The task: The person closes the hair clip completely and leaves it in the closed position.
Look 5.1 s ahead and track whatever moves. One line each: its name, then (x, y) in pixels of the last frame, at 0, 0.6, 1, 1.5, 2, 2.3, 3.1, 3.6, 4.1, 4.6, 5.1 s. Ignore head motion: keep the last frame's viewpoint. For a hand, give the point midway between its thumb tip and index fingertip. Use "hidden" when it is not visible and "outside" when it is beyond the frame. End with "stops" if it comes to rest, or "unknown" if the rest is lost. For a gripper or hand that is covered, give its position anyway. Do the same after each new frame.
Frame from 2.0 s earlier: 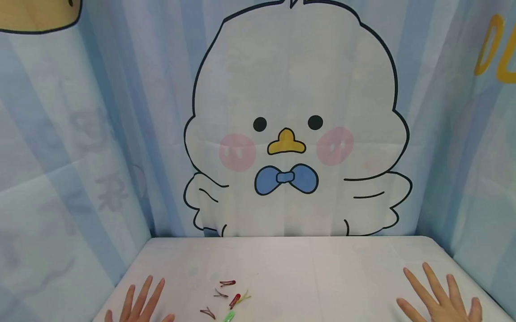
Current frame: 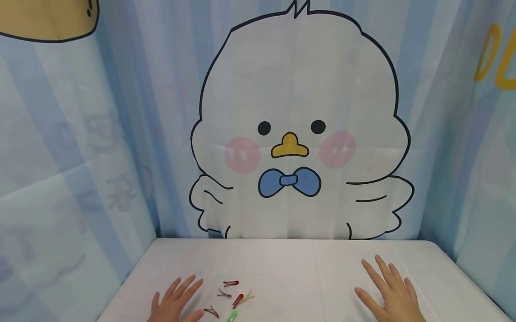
red snap hair clip: (212, 312) (212, 312) (212, 312) (215, 304) (222, 297) (226, 296) (254, 286) (265, 281) (277, 275) (281, 272) (282, 275)
left hand: (208, 293) (211, 304) (209, 310) (213, 302) (222, 295) (227, 292) (252, 283) (261, 277) (272, 271) (276, 269) (279, 271)
right hand: (358, 273) (341, 271) (335, 270) (324, 271) (321, 270) (321, 270) (313, 269) (304, 267) (293, 267) (286, 268) (287, 270)

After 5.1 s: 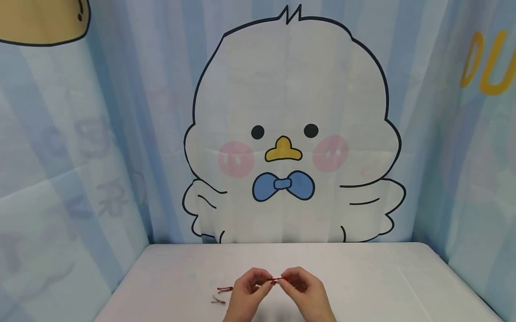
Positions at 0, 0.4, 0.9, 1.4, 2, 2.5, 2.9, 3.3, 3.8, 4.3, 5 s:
red snap hair clip: (277, 280) (278, 279) (278, 283) (278, 282) (279, 283) (291, 280) (306, 275) (314, 273) (316, 273) (318, 279) (320, 281)
left hand: (273, 276) (274, 277) (275, 280) (276, 279) (275, 278) (260, 275) (235, 275) (216, 280) (215, 290) (217, 297) (216, 297)
right hand: (282, 275) (284, 274) (283, 278) (282, 277) (283, 282) (296, 279) (310, 273) (318, 273) (319, 273) (321, 276) (324, 278)

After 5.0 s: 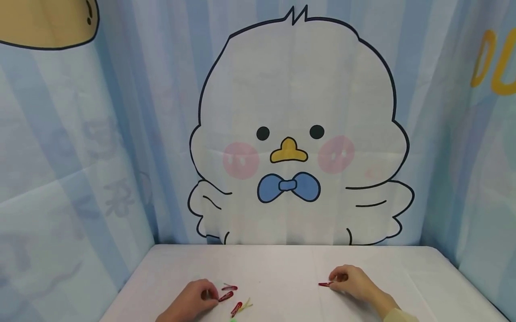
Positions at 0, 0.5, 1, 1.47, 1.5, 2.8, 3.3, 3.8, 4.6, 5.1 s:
red snap hair clip: (226, 296) (226, 295) (228, 295) (228, 292) (228, 291) (262, 277) (275, 280) (279, 281) stops
left hand: (221, 298) (224, 294) (226, 296) (225, 289) (225, 288) (260, 274) (272, 277) (274, 279) (277, 273) (277, 275)
right hand: (330, 281) (330, 280) (330, 280) (330, 277) (330, 276) (295, 273) (286, 277) stops

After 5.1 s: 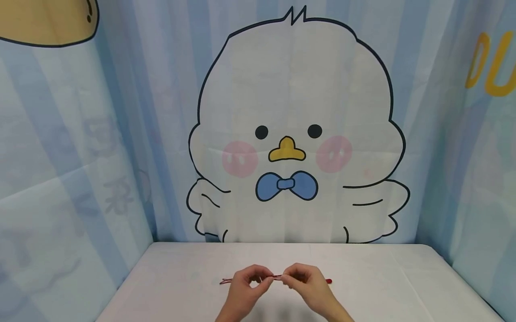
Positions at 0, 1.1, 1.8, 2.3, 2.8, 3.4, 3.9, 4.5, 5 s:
red snap hair clip: (277, 277) (280, 272) (282, 271) (296, 274) (311, 283) (326, 287) stops
left hand: (274, 272) (276, 270) (268, 271) (249, 293) (234, 306) (227, 310) (224, 319) stops
right hand: (283, 275) (281, 272) (286, 272) (300, 275) (315, 282) (330, 286) stops

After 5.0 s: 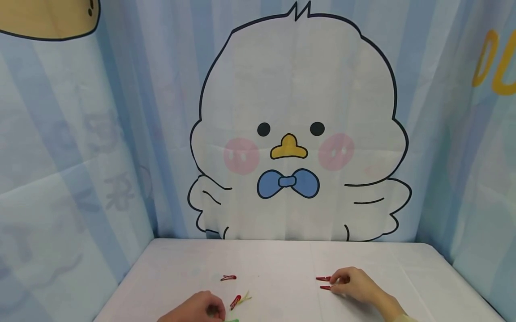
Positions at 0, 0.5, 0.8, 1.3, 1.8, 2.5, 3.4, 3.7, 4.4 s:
green snap hair clip: (232, 320) (233, 310) (237, 303) (244, 283) (258, 276) (274, 279) (280, 287) stops
left hand: (225, 316) (226, 305) (232, 296) (241, 278) (254, 272) (269, 275) (275, 280) (275, 282) (278, 284)
right hand: (331, 283) (335, 272) (335, 265) (327, 265) (311, 267) (296, 271) (289, 281) stops

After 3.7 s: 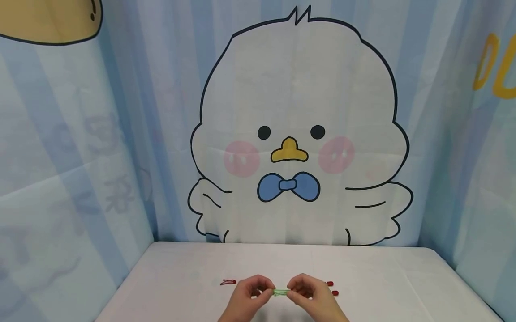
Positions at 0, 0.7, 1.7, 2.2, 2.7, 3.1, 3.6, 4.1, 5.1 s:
green snap hair clip: (281, 292) (282, 294) (281, 294) (282, 294) (283, 293) (285, 293) (285, 290) (295, 286) (322, 285)
left hand: (275, 286) (278, 289) (277, 290) (278, 289) (276, 286) (278, 286) (269, 280) (245, 272) (225, 274)
right hand: (288, 287) (287, 288) (288, 289) (289, 290) (284, 291) (285, 291) (287, 289) (297, 283) (324, 285)

